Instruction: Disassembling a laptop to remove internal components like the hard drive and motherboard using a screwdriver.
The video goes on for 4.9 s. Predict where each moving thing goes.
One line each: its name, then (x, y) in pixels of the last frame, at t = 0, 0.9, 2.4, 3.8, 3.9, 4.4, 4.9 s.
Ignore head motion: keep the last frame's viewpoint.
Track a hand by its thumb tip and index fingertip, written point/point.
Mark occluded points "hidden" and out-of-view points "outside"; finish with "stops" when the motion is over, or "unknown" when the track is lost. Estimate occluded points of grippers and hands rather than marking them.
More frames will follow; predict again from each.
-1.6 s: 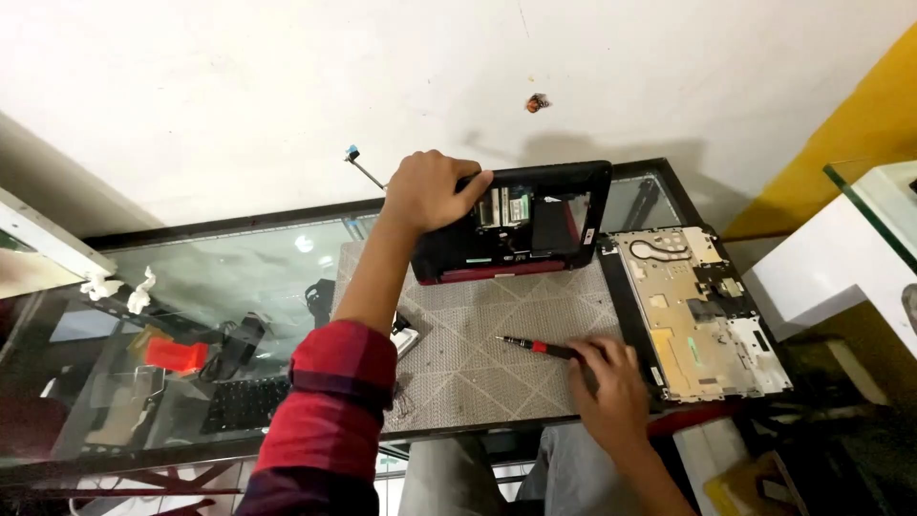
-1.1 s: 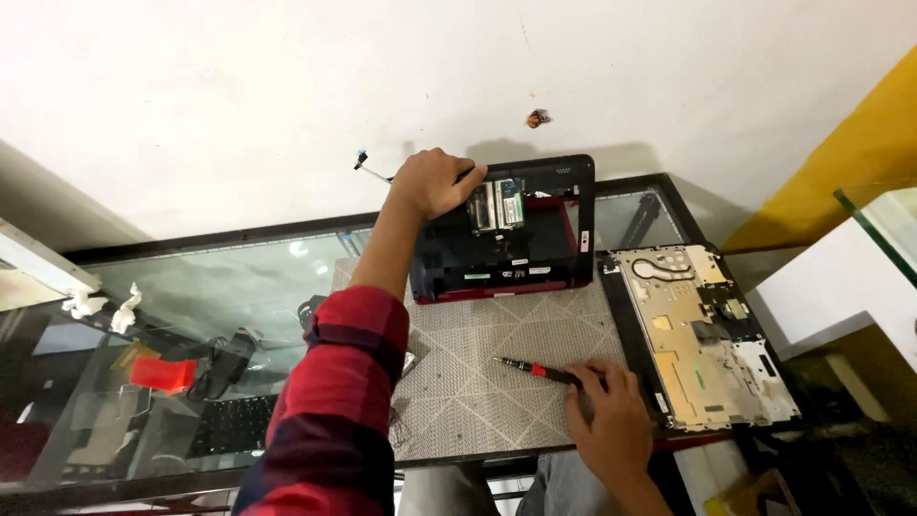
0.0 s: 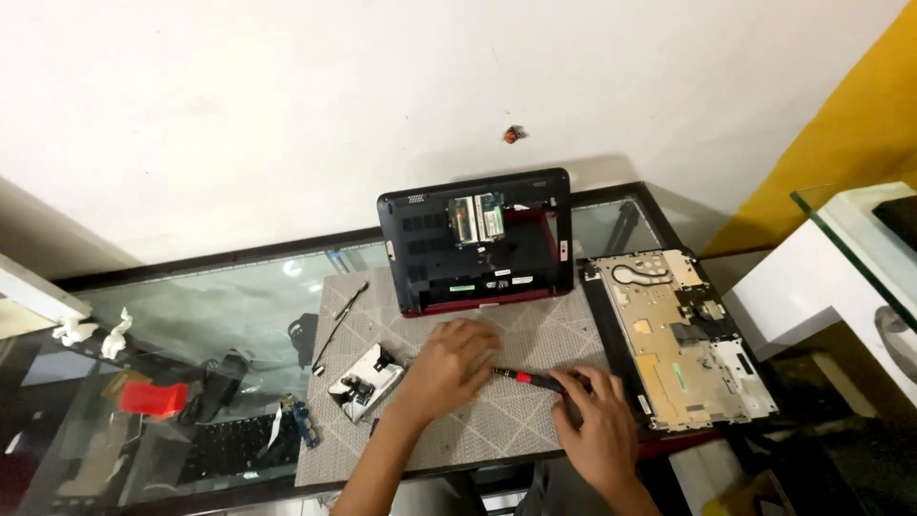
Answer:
black and red laptop chassis: (477, 242) (488, 282) (466, 294) (478, 274) (487, 274) (503, 277) (494, 278)
red and black screwdriver: (536, 380) (536, 380) (572, 370) (600, 351) (597, 349) (542, 327) (529, 331)
short cable with silver connector: (398, 289) (451, 370) stops
left hand: (490, 365)/(497, 351) (410, 324)/(403, 312) (383, 319)/(387, 305) (439, 268)/(429, 228) (444, 269)/(435, 229) stops
right hand: (558, 400)/(552, 372) (584, 308)/(582, 301) (583, 358)/(578, 361) (620, 349)/(605, 343) (618, 350)/(604, 343) (551, 334)/(547, 323) (532, 342)/(529, 329)

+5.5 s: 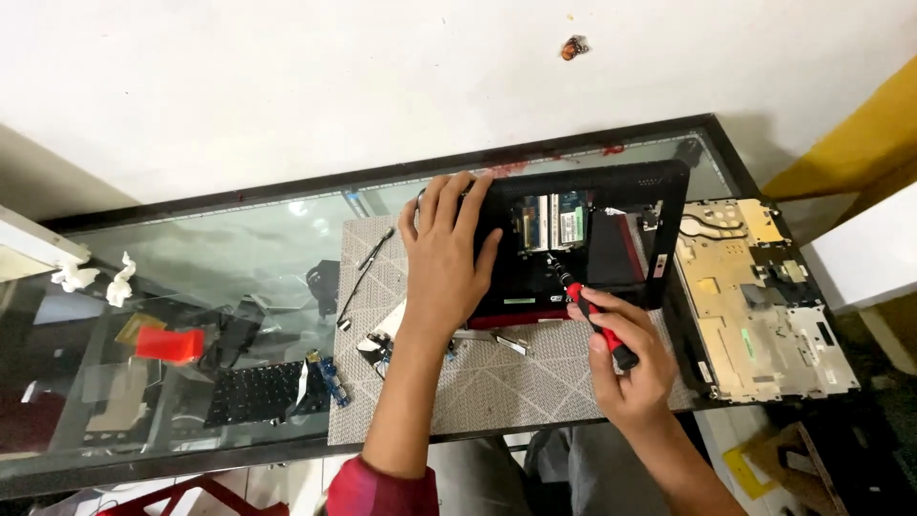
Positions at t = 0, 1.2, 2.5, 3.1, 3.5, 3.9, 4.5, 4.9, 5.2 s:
red and black screwdriver: (592, 311) (588, 311) (575, 303) (582, 303) (571, 306) (586, 299) stops
right hand: (593, 338)/(595, 318) (586, 333)/(589, 313) (572, 324)/(583, 297) (592, 325)/(608, 317) (576, 344)/(589, 308) (604, 329)/(613, 316) (605, 330)/(610, 312) (604, 344)/(602, 314) (593, 332)/(626, 305)

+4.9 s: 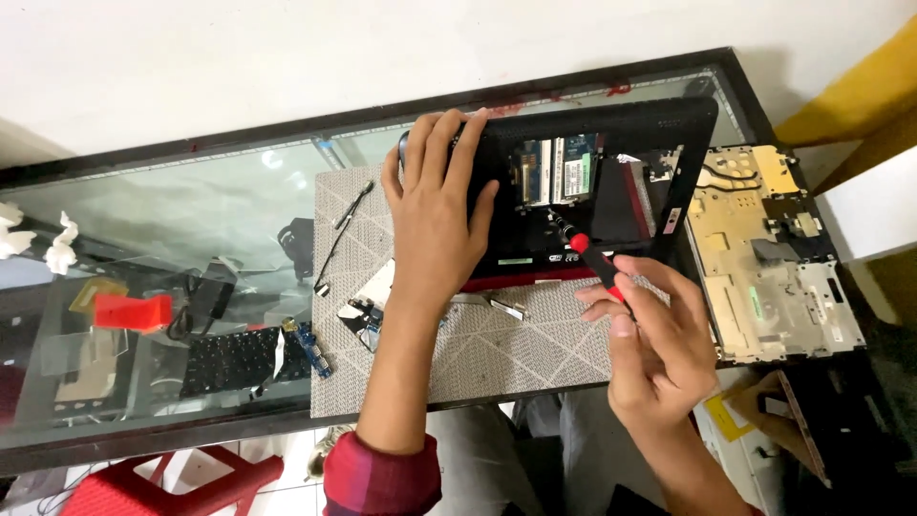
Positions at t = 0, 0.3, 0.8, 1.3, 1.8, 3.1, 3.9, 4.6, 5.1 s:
red and black screwdriver: (596, 262) (595, 263) (587, 265) (591, 259) (595, 257) (591, 266) (595, 215) (583, 215) (609, 231)
right hand: (620, 315)/(619, 281) (605, 299)/(648, 270) (590, 302)/(637, 277) (586, 298)/(616, 279) (619, 302)/(631, 274) (588, 301)/(599, 277) (612, 231)/(621, 195) (584, 233)/(606, 203) (644, 256)/(623, 222)

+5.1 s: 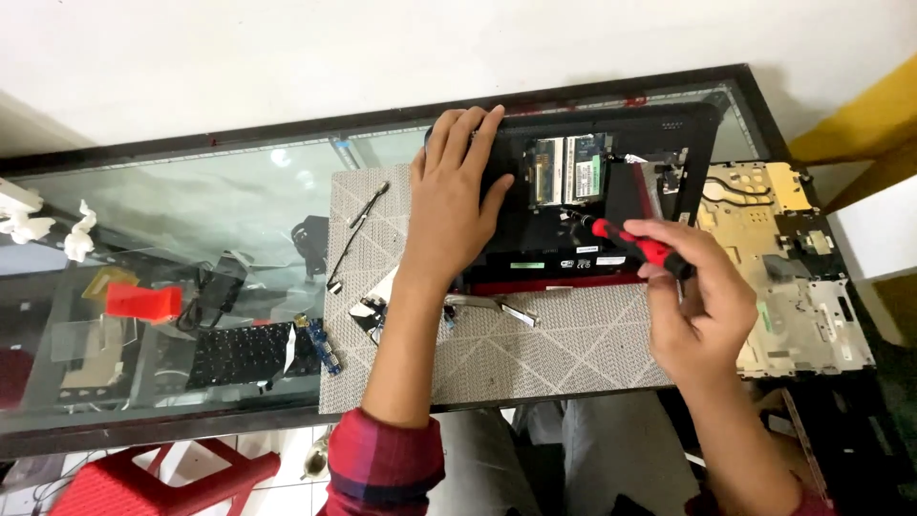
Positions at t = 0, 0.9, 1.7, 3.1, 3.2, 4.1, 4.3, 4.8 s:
black and red laptop chassis: (576, 198) (578, 201) (593, 217) (591, 205) (591, 204) (589, 206) (584, 207) (581, 208)
red and black screwdriver: (628, 239) (680, 340) (738, 266) (730, 217) (732, 215) (723, 216) (732, 203) (724, 207)
left hand: (505, 177)/(499, 112) (510, 186)/(506, 117) (518, 207)/(514, 144) (628, 144)/(603, 139) (629, 145)/(604, 140) (630, 147)/(599, 142) (631, 142)/(593, 135) (629, 139)/(591, 132)
right hand: (662, 265)/(642, 231) (724, 283)/(672, 285) (778, 296)/(784, 277) (751, 239)/(754, 226) (755, 239)/(760, 227) (715, 227)/(731, 204) (734, 224)/(763, 194) (744, 232)/(761, 217)

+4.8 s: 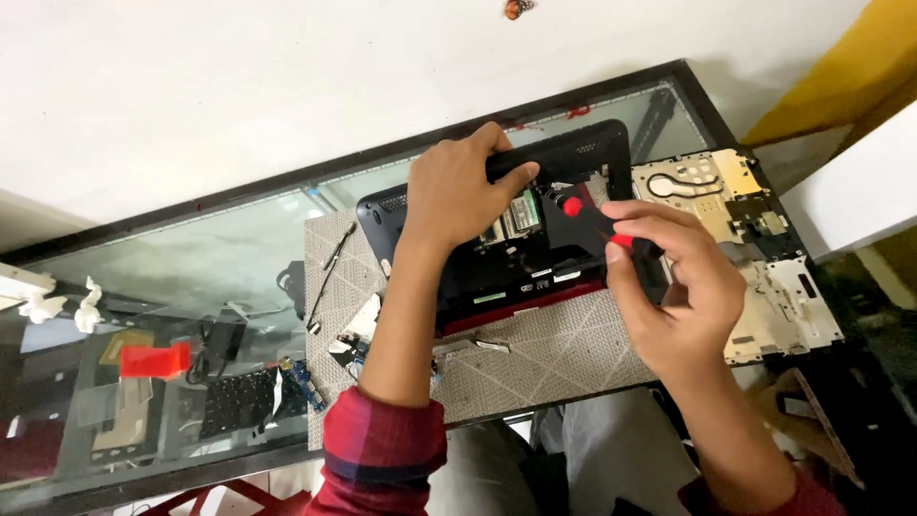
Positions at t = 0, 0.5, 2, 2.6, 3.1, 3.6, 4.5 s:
black and red laptop chassis: (506, 229) (508, 229) (494, 263) (502, 267) (499, 274) (494, 276) (488, 284)
red and black screwdriver: (593, 222) (603, 276) (602, 389) (577, 425) (522, 392) (498, 405) (476, 416)
left hand: (534, 163)/(505, 159) (445, 169)/(432, 154) (397, 270)/(332, 220) (401, 276)/(340, 221) (402, 281)/(341, 224) (399, 284)/(337, 228) (398, 291)/(333, 237)
right hand: (616, 242)/(623, 228) (625, 300)/(637, 280) (629, 414)/(642, 405) (601, 451)/(609, 438) (534, 413)/(537, 395) (503, 420)/(505, 408) (484, 423)/(447, 416)

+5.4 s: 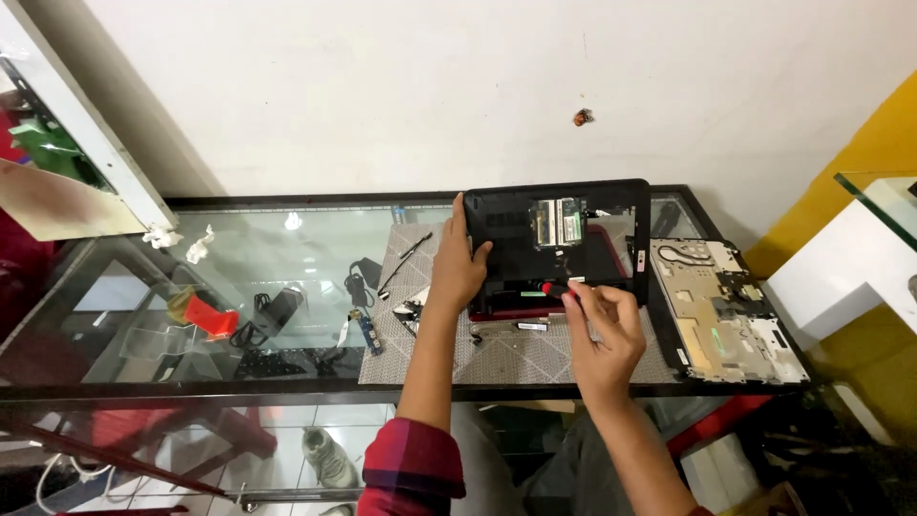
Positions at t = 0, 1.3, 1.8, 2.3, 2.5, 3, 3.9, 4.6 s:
red and black screwdriver: (560, 292) (558, 309) (565, 307) (568, 305) (565, 301) (567, 305) (571, 302) (632, 319)
left hand: (489, 244)/(458, 195) (492, 244)/(461, 197) (493, 244)/(461, 197) (492, 244)/(460, 199) (491, 245)/(459, 199) (491, 243)/(459, 197) (491, 246)/(460, 200) (505, 237)/(496, 195)
right hand: (572, 297)/(573, 283) (558, 324)/(558, 301) (576, 324)/(571, 303) (567, 320)/(572, 307) (577, 318)/(581, 295) (571, 319)/(574, 306) (576, 319)/(590, 292) (654, 319)/(660, 312)

